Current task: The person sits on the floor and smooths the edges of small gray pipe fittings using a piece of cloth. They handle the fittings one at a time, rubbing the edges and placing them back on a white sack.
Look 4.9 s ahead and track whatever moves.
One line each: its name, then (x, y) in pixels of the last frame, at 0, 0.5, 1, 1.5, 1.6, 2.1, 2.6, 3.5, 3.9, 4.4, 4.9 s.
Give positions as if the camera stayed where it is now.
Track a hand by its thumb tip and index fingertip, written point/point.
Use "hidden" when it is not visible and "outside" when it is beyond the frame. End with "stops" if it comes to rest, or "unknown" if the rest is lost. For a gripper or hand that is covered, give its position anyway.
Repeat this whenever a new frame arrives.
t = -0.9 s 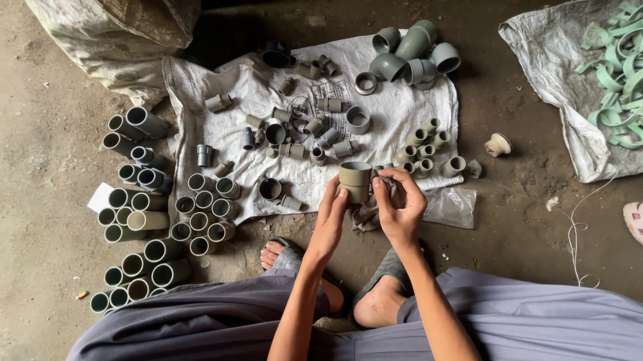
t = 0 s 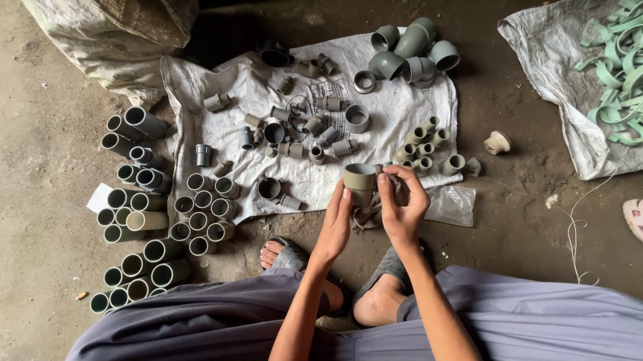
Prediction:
beige-gray pipe reducer fitting: (360, 183) (358, 187) (340, 180) (346, 181) (343, 181) (341, 179) (342, 175) (348, 178) (346, 174) (358, 179) (350, 182)
left hand: (346, 191)/(350, 174) (353, 190)/(362, 175) (326, 186)/(328, 163) (350, 190)/(329, 162) (334, 192)/(331, 170) (330, 186)/(332, 165) (335, 191)/(321, 164) (345, 192)/(342, 171) (334, 190)/(326, 165) (359, 197)/(346, 172) (354, 198)/(331, 169)
right hand: (382, 174)/(383, 172) (380, 176)/(379, 174) (352, 191)/(354, 189) (364, 179)/(365, 178) (354, 190)/(358, 186) (359, 184)/(359, 181) (351, 193)/(351, 191) (373, 184)/(372, 183) (368, 183)/(369, 182) (381, 183)/(381, 178) (381, 183)/(388, 176)

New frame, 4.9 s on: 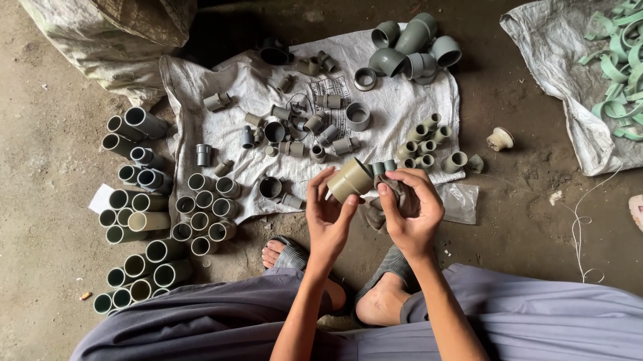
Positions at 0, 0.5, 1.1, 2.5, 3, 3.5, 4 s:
beige-gray pipe reducer fitting: (351, 180) (348, 181) (362, 197) (345, 174) (345, 183) (346, 178) (349, 179)
gray-brown cloth rag: (387, 204) (379, 206) (399, 204) (368, 212) stops
left hand: (355, 197)/(331, 168) (347, 195)/(331, 167) (358, 212)/(351, 180) (348, 191)/(336, 173) (332, 195)/(341, 175) (353, 195)/(347, 173) (332, 189)/(333, 178)
right hand: (382, 182)/(388, 174) (365, 191)/(367, 187) (398, 171)/(394, 170) (364, 190)/(365, 187) (374, 184)/(372, 182) stops

